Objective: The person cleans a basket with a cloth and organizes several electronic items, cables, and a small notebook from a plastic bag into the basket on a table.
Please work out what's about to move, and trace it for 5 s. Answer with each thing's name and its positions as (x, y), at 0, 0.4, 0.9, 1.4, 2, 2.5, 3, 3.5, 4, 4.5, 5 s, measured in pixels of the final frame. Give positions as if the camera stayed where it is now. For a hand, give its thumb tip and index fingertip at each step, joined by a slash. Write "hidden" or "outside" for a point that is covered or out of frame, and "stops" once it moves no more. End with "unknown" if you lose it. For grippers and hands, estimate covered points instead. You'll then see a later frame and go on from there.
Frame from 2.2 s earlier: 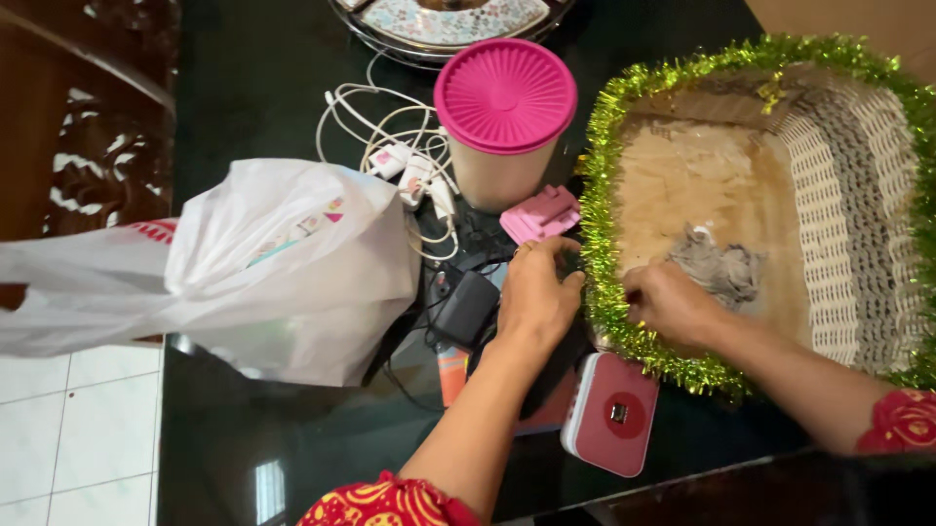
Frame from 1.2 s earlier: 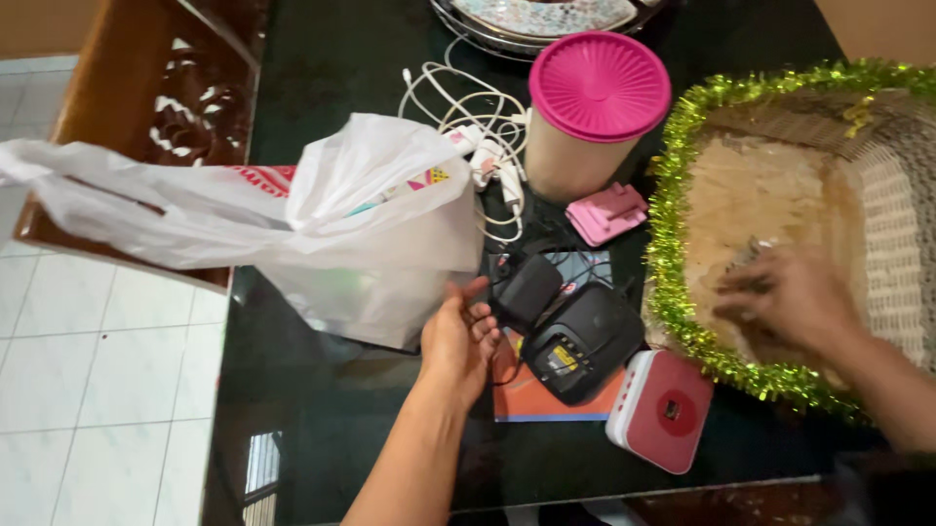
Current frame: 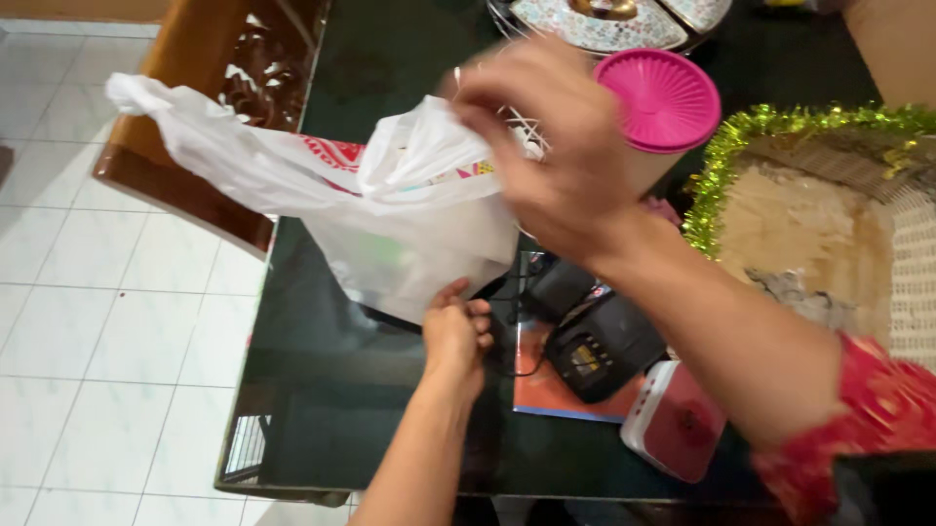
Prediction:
woven basket with green tinsel: (826, 241) (826, 241) outside (899, 237) (858, 266) (858, 266) (858, 266) (858, 266) (858, 266) (874, 274) (889, 229)
grey-beige cleaning cloth: (797, 300) (817, 292) (833, 286) (757, 221) (598, 250) (431, 329) (448, 339) (437, 322) stops
plastic canister with pink lid: (655, 117) (655, 117) (655, 117) (655, 117) (655, 117) (655, 117) (645, 129) outside outside (926, 101) (926, 101)
left hand: (457, 300)/(468, 281) (541, 282)/(551, 279) (727, 262)/(686, 261) (710, 266)/(678, 261) (599, 252)/(579, 227) (420, 330)/(405, 302) (436, 370)/(445, 314) (554, 319)/(545, 256) (654, 275)/(640, 265) (741, 312)/(705, 305) (783, 282)/(749, 271)
right hand: (478, 125)/(467, 99) (692, 163)/(705, 140) (824, 282)/(828, 263) (745, 249)/(757, 212) (615, 216)/(584, 216) (658, 121)/(711, 110) (698, 132)/(695, 120) outside outside outside outside

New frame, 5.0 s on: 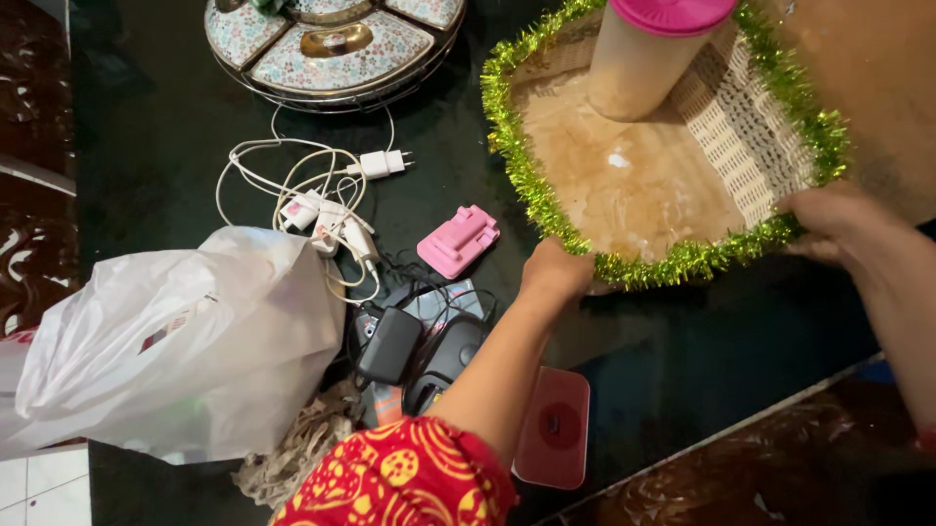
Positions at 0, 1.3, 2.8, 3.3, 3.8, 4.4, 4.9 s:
woven basket with green tinsel: (661, 153) (580, 171) stops
pink folding phone stand: (458, 241) (457, 224) (569, 408) (617, 288) (571, 101) (641, 117) (638, 103)
red and white portable speaker: (553, 427) (553, 427) (535, 421) (550, 323) (527, 130) (589, 139) (576, 129)
left hand: (595, 253)/(570, 250) (376, 337)/(377, 321) (526, 397)/(533, 418) (543, 306)/(550, 304) (483, 310)/(491, 300) (459, 274)/(469, 268) (454, 280)/(464, 272)
right hand: (782, 199)/(783, 198) (458, 257)/(457, 219) (545, 397)/(541, 402) (601, 275)/(584, 260) (558, 114)/(562, 106) (643, 95)/(644, 97) (633, 94)/(637, 96)

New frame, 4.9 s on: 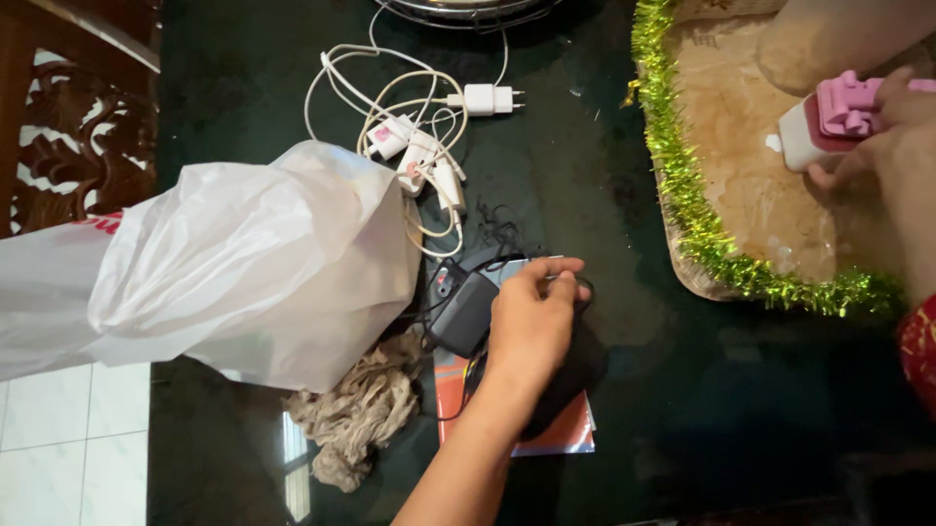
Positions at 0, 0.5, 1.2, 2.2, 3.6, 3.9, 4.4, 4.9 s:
pink folding phone stand: (856, 105) outside stops
red and white portable speaker: (812, 134) (899, 242) stops
black charging dock: (567, 373) (567, 373) (487, 435) outside outside stops
black power adapter with cable: (467, 313) (464, 314) (437, 342) (455, 355) (474, 352) (492, 323) (613, 302) (582, 284)
left hand: (562, 278)/(572, 270) (417, 308)/(424, 294) (411, 458)/(394, 429) (442, 367)/(432, 343) (443, 363)/(442, 342) (486, 338)/(446, 299) (625, 310)/(606, 281) (540, 235)/(527, 257)
right hand: (834, 90)/(837, 92) (762, 150)/(775, 128) (525, 378)/(560, 358) outside (548, 264)/(575, 263) (573, 299)/(564, 272) (621, 353)/(599, 346) (734, 349)/(704, 317)

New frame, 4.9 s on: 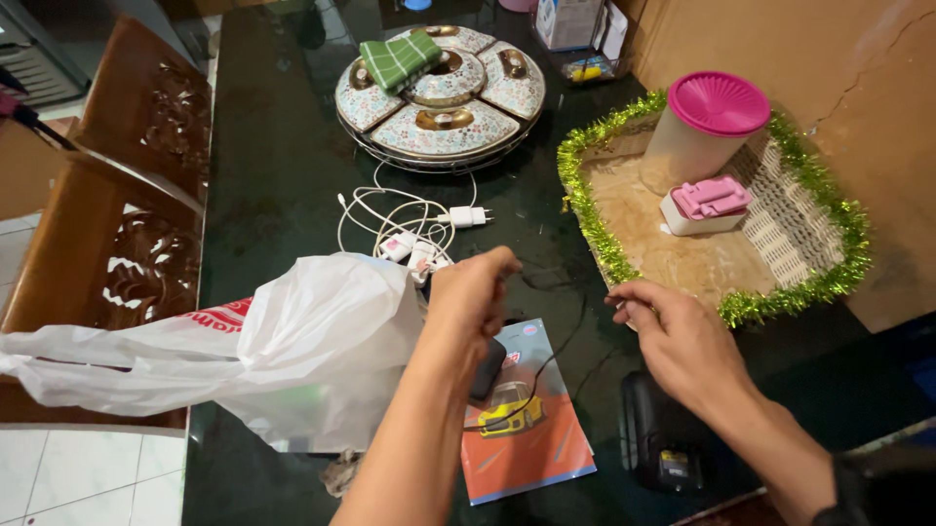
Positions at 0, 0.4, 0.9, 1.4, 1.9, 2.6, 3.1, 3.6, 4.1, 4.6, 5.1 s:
black power adapter with cable: (541, 300) (547, 235) (557, 199) (482, 151) (587, 163) (605, 162) (684, 137) (657, 166) (580, 180) (645, 178) (630, 180)
left hand: (511, 258)/(504, 274) (558, 184)/(557, 166) (492, 126)/(471, 160) (457, 67)/(468, 94) (580, 100)/(618, 108) (592, 169)/(573, 169) (679, 207)/(676, 138) (601, 179)/(588, 173) (548, 117)/(552, 131) (599, 140)/(592, 105) (587, 164)/(572, 190)
right hand: (632, 309)/(614, 298) (562, 319)/(565, 296) (694, 208)/(670, 210) (654, 233)/(643, 223) (607, 206)/(608, 157) (693, 169)/(672, 170) (679, 150)/(665, 193) (724, 130)/(677, 152) (626, 208)/(613, 225) (706, 152)/(677, 180) (780, 125)/(704, 170)

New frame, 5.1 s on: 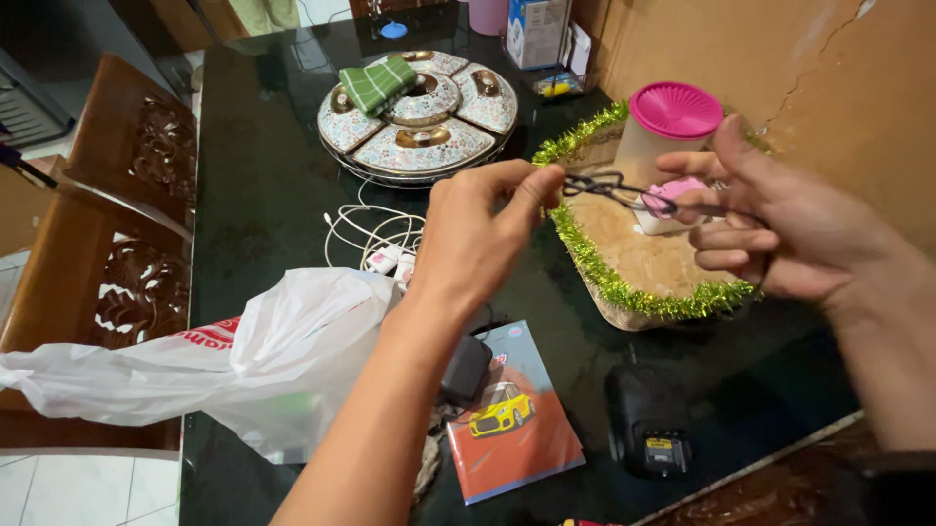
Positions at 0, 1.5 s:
black power adapter with cable: (607, 187) (458, 353)
left hand: (557, 173)/(547, 198) (493, 105)/(487, 132)
right hand: (741, 131)/(674, 176) (491, 346)/(490, 333)

